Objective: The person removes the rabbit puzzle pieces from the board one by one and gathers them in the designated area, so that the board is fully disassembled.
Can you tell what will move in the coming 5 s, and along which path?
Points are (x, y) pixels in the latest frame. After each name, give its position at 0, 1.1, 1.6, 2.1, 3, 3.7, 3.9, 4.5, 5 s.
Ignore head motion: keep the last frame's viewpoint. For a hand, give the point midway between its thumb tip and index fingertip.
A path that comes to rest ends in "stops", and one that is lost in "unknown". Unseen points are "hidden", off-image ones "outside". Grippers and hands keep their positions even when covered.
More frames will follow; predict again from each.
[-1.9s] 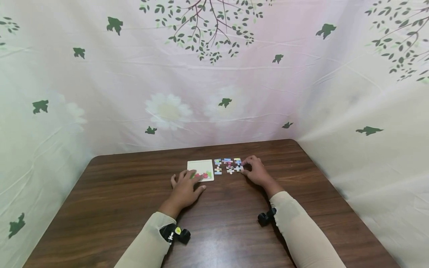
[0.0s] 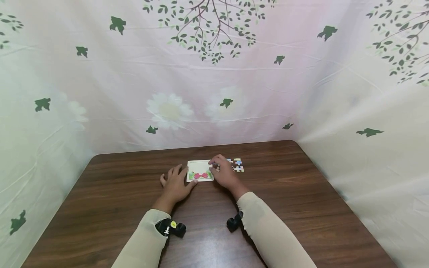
right hand: (212, 167) (197, 177) (197, 176) stops

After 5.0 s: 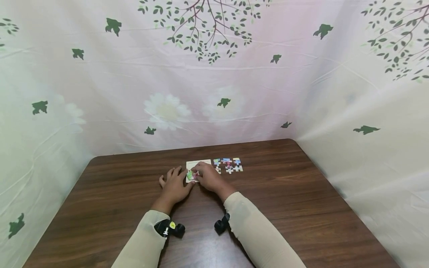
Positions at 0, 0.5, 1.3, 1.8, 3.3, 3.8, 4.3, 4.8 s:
green corner puzzle piece: (190, 175) (198, 173) (218, 175) (218, 179) hidden hidden hidden hidden
right hand: (194, 175) (202, 174) (222, 177) (223, 181) (205, 176) (203, 178) stops

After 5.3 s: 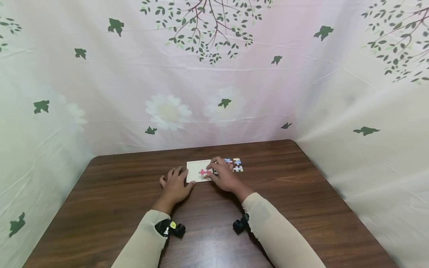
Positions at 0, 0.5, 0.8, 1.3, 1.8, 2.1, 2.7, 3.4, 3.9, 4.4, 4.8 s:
pink-red edge puzzle piece: (204, 173) (217, 171) (224, 173) (229, 177) stops
right hand: (209, 174) (221, 173) (229, 174) (235, 178) (236, 179) (236, 179) (234, 175) (215, 176) (210, 177) stops

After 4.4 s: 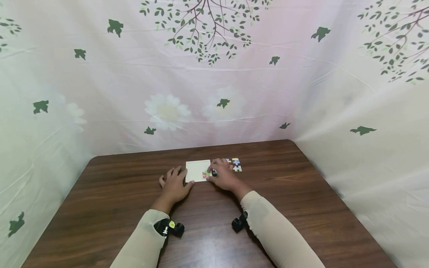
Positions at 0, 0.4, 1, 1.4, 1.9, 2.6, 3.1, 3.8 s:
green and red corner puzzle piece: (206, 174) (206, 175) (205, 175) (208, 173) (221, 170) (241, 173) (240, 175) (239, 176)
right hand: (209, 177) (209, 177) (209, 176) (212, 174) (226, 172) (245, 174) (245, 177) (245, 178)

